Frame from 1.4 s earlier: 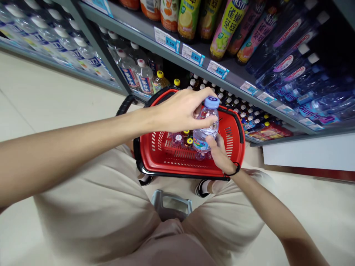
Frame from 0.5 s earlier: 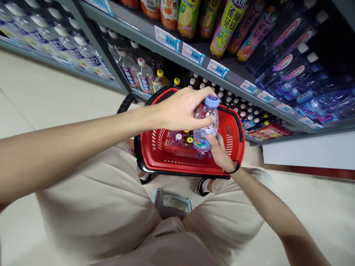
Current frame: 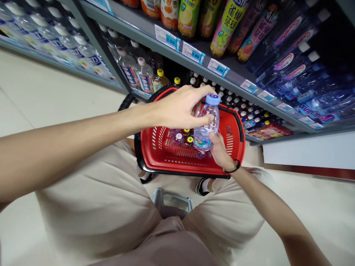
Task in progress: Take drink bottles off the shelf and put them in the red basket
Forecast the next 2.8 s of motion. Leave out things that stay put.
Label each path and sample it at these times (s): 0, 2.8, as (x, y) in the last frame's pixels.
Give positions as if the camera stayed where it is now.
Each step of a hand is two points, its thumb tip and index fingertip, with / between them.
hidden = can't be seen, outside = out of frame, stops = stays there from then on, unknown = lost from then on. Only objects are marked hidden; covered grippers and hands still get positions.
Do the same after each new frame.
small clear water bottle with blue cap: (206, 123) (196, 155)
left hand: (210, 117)/(215, 104) (196, 161)/(194, 156)
right hand: (209, 131)/(201, 134) (215, 139)/(219, 139)

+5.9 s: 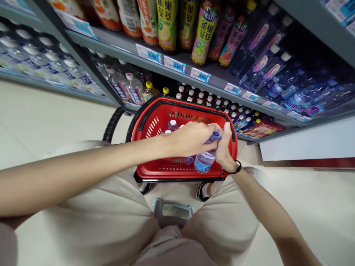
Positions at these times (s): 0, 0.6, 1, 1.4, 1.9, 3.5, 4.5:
small clear water bottle with blue cap: (207, 153) (200, 148) (206, 137) (204, 132) (202, 126) (195, 133) (194, 128)
left hand: (217, 143)/(215, 134) (215, 109)/(204, 127) (211, 130)/(202, 122) (214, 122)/(200, 113) (210, 129)/(201, 125) (202, 132)/(186, 127) unknown
right hand: (228, 118)/(204, 127) (208, 126)/(186, 147) (217, 118)/(196, 121) (211, 120)/(193, 127) (191, 137)/(196, 131) (182, 147)/(185, 139) (200, 139)/(183, 141)

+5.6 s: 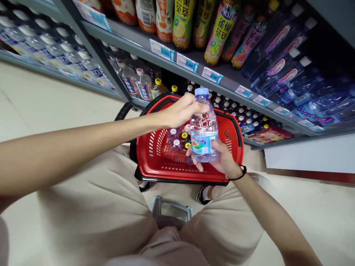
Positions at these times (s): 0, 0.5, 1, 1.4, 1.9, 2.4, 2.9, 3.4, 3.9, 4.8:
small clear water bottle with blue cap: (204, 127) (202, 130) (199, 131) (201, 128) (201, 127) (199, 126) (204, 127) (200, 133) (189, 157) (183, 159)
left hand: (213, 108)/(201, 118) (214, 127)/(202, 124) (209, 110)/(197, 117) (210, 124)/(202, 121) (210, 112)/(201, 120) (209, 106)/(199, 117) (215, 118)/(195, 117) (215, 116)/(196, 115) (192, 156)/(192, 149) (183, 163)/(183, 158)
right hand: (209, 141)/(194, 139) (189, 149)/(197, 135) (194, 147)/(193, 139) (191, 147)/(200, 131) (195, 143)/(198, 134) (200, 149)/(196, 141) (194, 148)/(199, 135) (191, 150)/(191, 133) (209, 157)/(210, 153) (211, 157)/(212, 153)

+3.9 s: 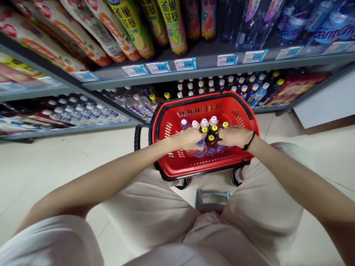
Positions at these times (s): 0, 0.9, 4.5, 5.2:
small clear water bottle with blue cap: hidden hidden (206, 102) (203, 112)
left hand: (202, 146)/(201, 140) (203, 155)/(202, 150) (206, 172)/(202, 171) (226, 196)/(213, 187)
right hand: (218, 142)/(220, 138) (219, 142)/(222, 137) (205, 93)/(210, 93) (201, 104)/(203, 103)

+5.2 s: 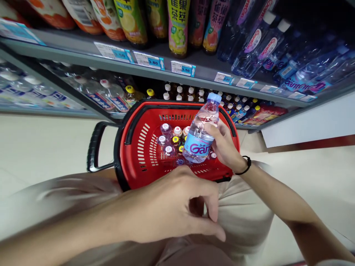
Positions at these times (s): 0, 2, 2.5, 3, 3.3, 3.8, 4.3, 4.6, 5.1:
small clear water bottle with blue cap: (202, 131) (208, 133) (208, 134) (214, 139) (231, 157) (224, 179) (209, 162) (203, 149) (205, 141)
right hand: (203, 123)/(202, 120) (210, 119)/(195, 129) (213, 118)/(205, 125) (220, 117)/(210, 128) (239, 139)/(221, 143) (226, 160)/(211, 162) (212, 148)/(190, 155) (207, 152)/(190, 152) (200, 160)/(195, 146)

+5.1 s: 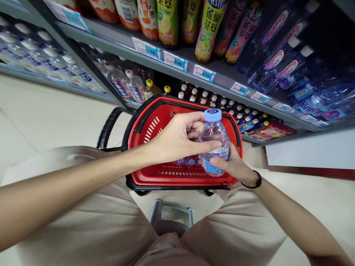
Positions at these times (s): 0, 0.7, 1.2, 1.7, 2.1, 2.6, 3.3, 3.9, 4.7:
small clear water bottle with blue cap: (214, 144) (212, 147) (212, 149) (213, 149) (212, 149) (213, 150) (213, 150) (201, 125) (203, 130)
left hand: (221, 146)/(216, 133) (219, 153)/(213, 139) (221, 155)/(212, 140) (221, 158)/(215, 139) (222, 160)/(214, 140) (221, 160)/(212, 141) (222, 161)/(213, 142) (204, 110)/(191, 116) (190, 106)/(184, 110)
right hand: (207, 160)/(203, 147) (206, 167)/(200, 147) (206, 169)/(199, 147) (206, 171)/(198, 148) (206, 170)/(199, 149) (204, 172)/(199, 147) (204, 172)/(199, 147) (210, 142)/(207, 140) (219, 131)/(202, 147)

